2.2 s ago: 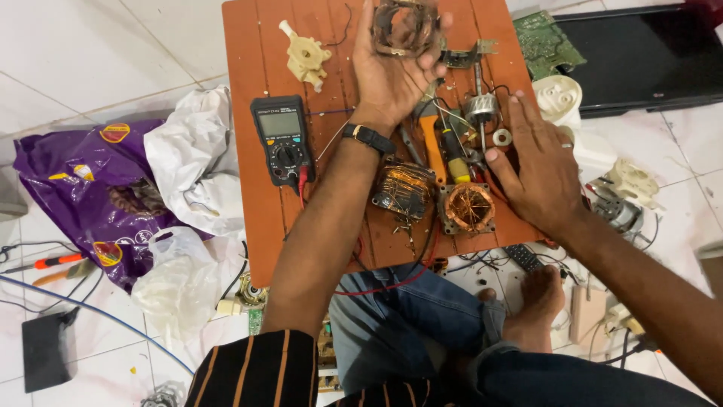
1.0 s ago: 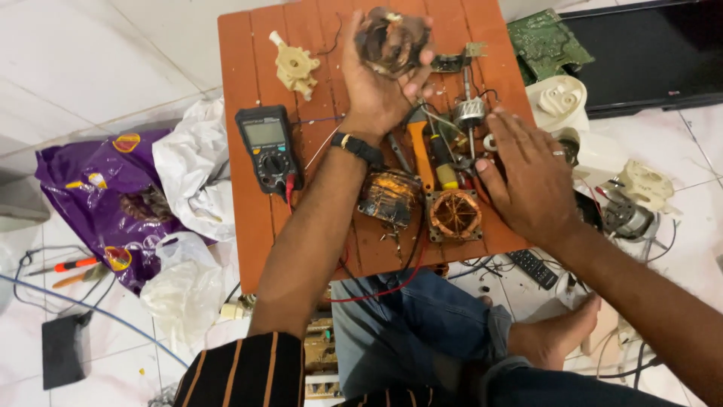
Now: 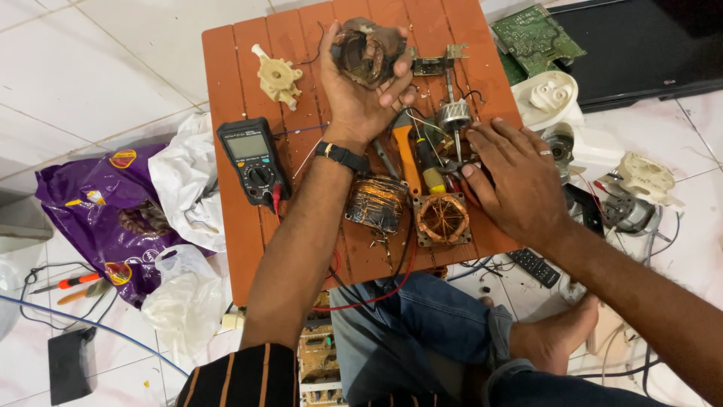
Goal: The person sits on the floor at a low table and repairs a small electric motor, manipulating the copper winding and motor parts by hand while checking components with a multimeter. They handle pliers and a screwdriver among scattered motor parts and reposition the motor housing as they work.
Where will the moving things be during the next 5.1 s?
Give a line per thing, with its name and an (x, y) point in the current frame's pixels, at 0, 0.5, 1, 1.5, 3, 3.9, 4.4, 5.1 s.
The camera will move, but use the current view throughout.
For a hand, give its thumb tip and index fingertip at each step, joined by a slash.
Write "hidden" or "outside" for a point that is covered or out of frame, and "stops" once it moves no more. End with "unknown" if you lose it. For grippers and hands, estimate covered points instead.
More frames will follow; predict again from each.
dark motor stator with copper windings: (368, 52) (367, 51) (367, 50) (370, 46) (374, 30) (374, 36) (381, 42) (382, 47)
left hand: (328, 29)/(402, 29) (326, 28)/(401, 27) (326, 26)/(401, 27) (332, 27)/(400, 21) (404, 42)/(390, 37) (381, 38)/(397, 43) (381, 41)/(411, 20) (380, 40)/(417, 31)

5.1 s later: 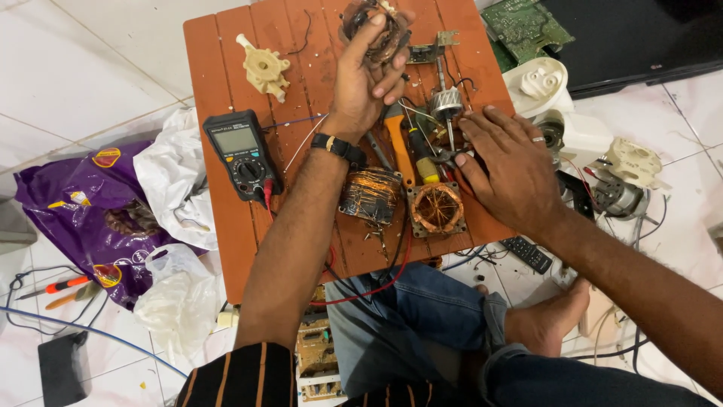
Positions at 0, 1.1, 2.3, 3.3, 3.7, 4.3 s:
dark motor stator with copper windings: (375, 32) (400, 25) (404, 38) (416, 48) (410, 30) (394, 29)
left hand: (373, 24)/(411, 15) (406, 47)/(415, 35) (414, 50)/(408, 14) (421, 57)/(432, 52) (398, 25)/(432, 47) (360, 5)/(419, 54)
right hand: (460, 157)/(466, 119) (495, 89)/(485, 78) (441, 58)/(443, 68) (445, 32)/(447, 46) (456, 16)/(459, 31) outside/(437, 12)

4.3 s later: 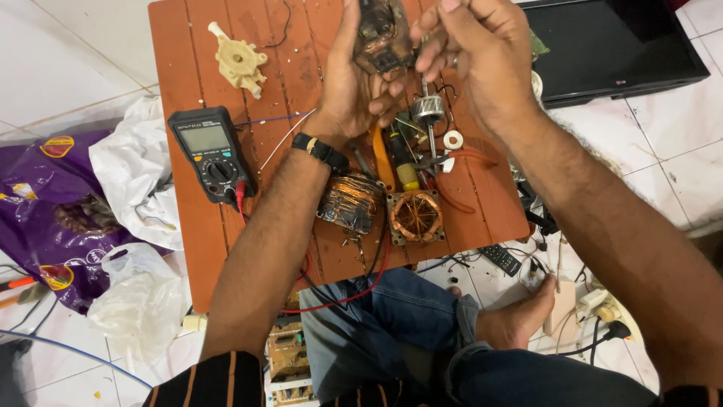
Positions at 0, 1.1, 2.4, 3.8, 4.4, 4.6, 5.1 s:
dark motor stator with copper windings: (383, 35) (372, 30) (392, 26) (374, 34) (407, 56) (401, 57) (409, 59)
left hand: (347, 7)/(408, 62) (328, 6)/(401, 54) (342, 11)/(419, 48) (331, 9)/(400, 51) (371, 30)/(434, 55) (366, 30)/(427, 66) (380, 37)/(426, 68)
right hand: (449, 5)/(429, 19) outside/(463, 11) (416, 53)/(422, 47) (449, 46)/(442, 70) (431, 81)/(433, 74) (431, 84)/(430, 76) (438, 72)/(442, 67)

